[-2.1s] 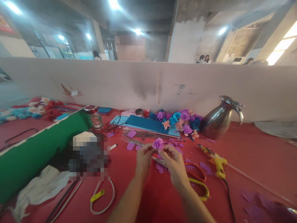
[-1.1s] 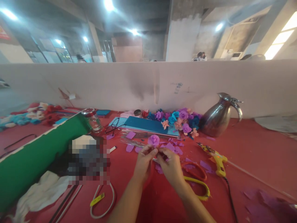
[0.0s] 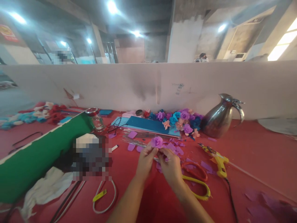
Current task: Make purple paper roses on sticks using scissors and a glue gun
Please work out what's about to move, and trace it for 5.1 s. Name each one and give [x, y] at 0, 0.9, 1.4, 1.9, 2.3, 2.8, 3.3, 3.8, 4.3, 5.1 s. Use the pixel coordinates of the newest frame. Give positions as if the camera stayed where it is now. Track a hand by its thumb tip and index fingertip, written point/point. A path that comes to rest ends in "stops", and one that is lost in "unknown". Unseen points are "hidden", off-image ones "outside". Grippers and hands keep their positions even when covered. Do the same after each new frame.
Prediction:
purple paper rose on a stick: [157, 142] [207, 136] [181, 137] [167, 144] [159, 145] [158, 146] [161, 150] [151, 144] [146, 139] [149, 146]
purple paper petal: hidden hidden hidden hidden hidden hidden hidden hidden [174, 146] [163, 145]
right hand: [159, 153]/[154, 150] [187, 143]/[186, 141] [173, 147]/[171, 145] [165, 151]/[162, 151] [163, 152]/[158, 151] [166, 153]/[163, 146] [175, 149]/[172, 147] [175, 152]/[172, 150] [178, 148]/[176, 149] [169, 148]/[163, 146]

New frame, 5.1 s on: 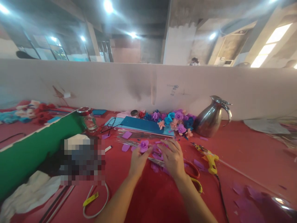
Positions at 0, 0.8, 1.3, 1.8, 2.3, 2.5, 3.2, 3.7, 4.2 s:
purple paper rose on a stick: [144, 146] [141, 144] [138, 146] [144, 143] [145, 138] [147, 138] [139, 141] [141, 141] [142, 141]
purple paper petal: [158, 145] [156, 146] [157, 149] [160, 145] [159, 145] [159, 145] [151, 150] [153, 153] [155, 152]
left hand: [152, 147]/[152, 147] [154, 149]/[154, 144] [152, 149]/[152, 146] [151, 147]/[150, 149] [147, 144]/[149, 147] [149, 145]/[149, 148] [152, 148]/[150, 149] [154, 149]/[153, 151] [155, 150]/[152, 152]
right hand: [164, 148]/[158, 145] [157, 148]/[157, 148] [156, 148]/[156, 149] [161, 146]/[160, 144] [161, 146]/[162, 146] [160, 146]/[161, 147] [154, 151]/[155, 151] [156, 150]/[157, 150] [159, 148]/[159, 149]

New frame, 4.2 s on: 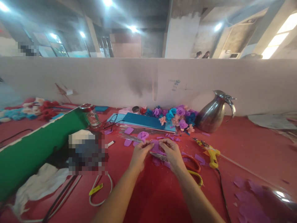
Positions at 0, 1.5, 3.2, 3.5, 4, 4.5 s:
purple paper rose on a stick: [143, 136] [140, 135] [133, 136] [136, 138] [138, 139] [140, 139]
purple paper petal: [156, 146] [149, 143] [144, 149] [143, 152] stops
yellow hot glue gun: [211, 152] [211, 152] [206, 140] [166, 148] [158, 155] [157, 155]
left hand: [156, 145]/[153, 146] [149, 141]/[148, 142] [144, 145]/[141, 145] [145, 150]/[141, 149] [144, 153]/[142, 151] [144, 153]/[143, 152]
right hand: [159, 142]/[160, 144] [191, 173]/[180, 162] [199, 149]/[201, 143] [164, 154]/[168, 155] [159, 161]/[161, 157] [158, 161]/[160, 157]

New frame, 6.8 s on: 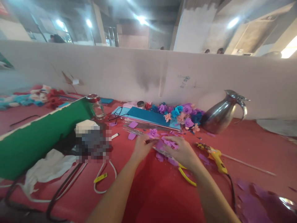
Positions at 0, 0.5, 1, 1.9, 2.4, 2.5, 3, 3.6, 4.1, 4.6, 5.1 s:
purple paper rose on a stick: [154, 134] [159, 129] [154, 131] [164, 135] [164, 135] [164, 135] [163, 135] [164, 136] [165, 136] [162, 137] [161, 141]
purple paper petal: [160, 144] [169, 138] [169, 135] [170, 135] [170, 135] [170, 135] [168, 135] hidden hidden hidden hidden
left hand: [158, 141]/[159, 141] [156, 135]/[156, 136] [158, 137]/[157, 141] [164, 141]/[162, 143] [164, 141]/[162, 138] [163, 141]/[162, 137] [161, 140]/[159, 138] [162, 141]/[159, 141] [162, 142]/[160, 141] stops
right hand: [166, 144]/[162, 140] [174, 137]/[171, 138] [174, 135]/[174, 138] [172, 136]/[169, 138] [172, 136]/[169, 138] [172, 136]/[168, 138] [174, 137]/[170, 135] [166, 141]/[163, 138] [165, 142]/[164, 138] [176, 140]/[174, 133] [170, 141]/[170, 146]

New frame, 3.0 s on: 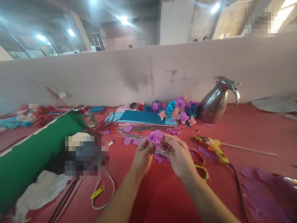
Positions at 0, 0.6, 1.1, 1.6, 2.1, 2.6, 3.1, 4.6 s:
purple paper rose on a stick: [155, 138] [157, 137] [158, 138] [154, 140] [154, 144] [152, 136] [153, 134] [153, 142]
left hand: [154, 143]/[153, 141] [155, 143]/[153, 144] [156, 144]/[153, 143] [153, 144]/[150, 145] [154, 146]/[152, 146] [153, 143]/[151, 141] [153, 142]/[149, 140] [155, 150]/[154, 152]
right hand: [166, 137]/[162, 136] [157, 143]/[155, 140] [157, 144]/[157, 140] [168, 141]/[165, 134] [161, 143]/[162, 148] [156, 148]/[154, 145] [155, 150]/[151, 145] [156, 147]/[156, 152]

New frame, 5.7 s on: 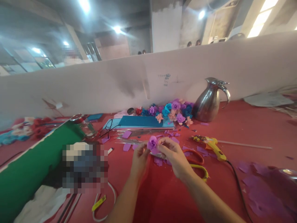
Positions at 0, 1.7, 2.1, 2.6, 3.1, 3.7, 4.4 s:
purple paper rose on a stick: [153, 144] [152, 148] [151, 148] [151, 146] [147, 144] [133, 138] [133, 139]
yellow-handled scissors: [184, 164] [184, 164] [184, 164] [184, 164] [184, 164] [184, 164] [166, 152]
right hand: [157, 144]/[160, 146] [161, 143]/[159, 148] [162, 141]/[162, 146] [162, 140]/[159, 145] [164, 140]/[161, 143] [194, 169]/[180, 157] [160, 160]/[159, 158]

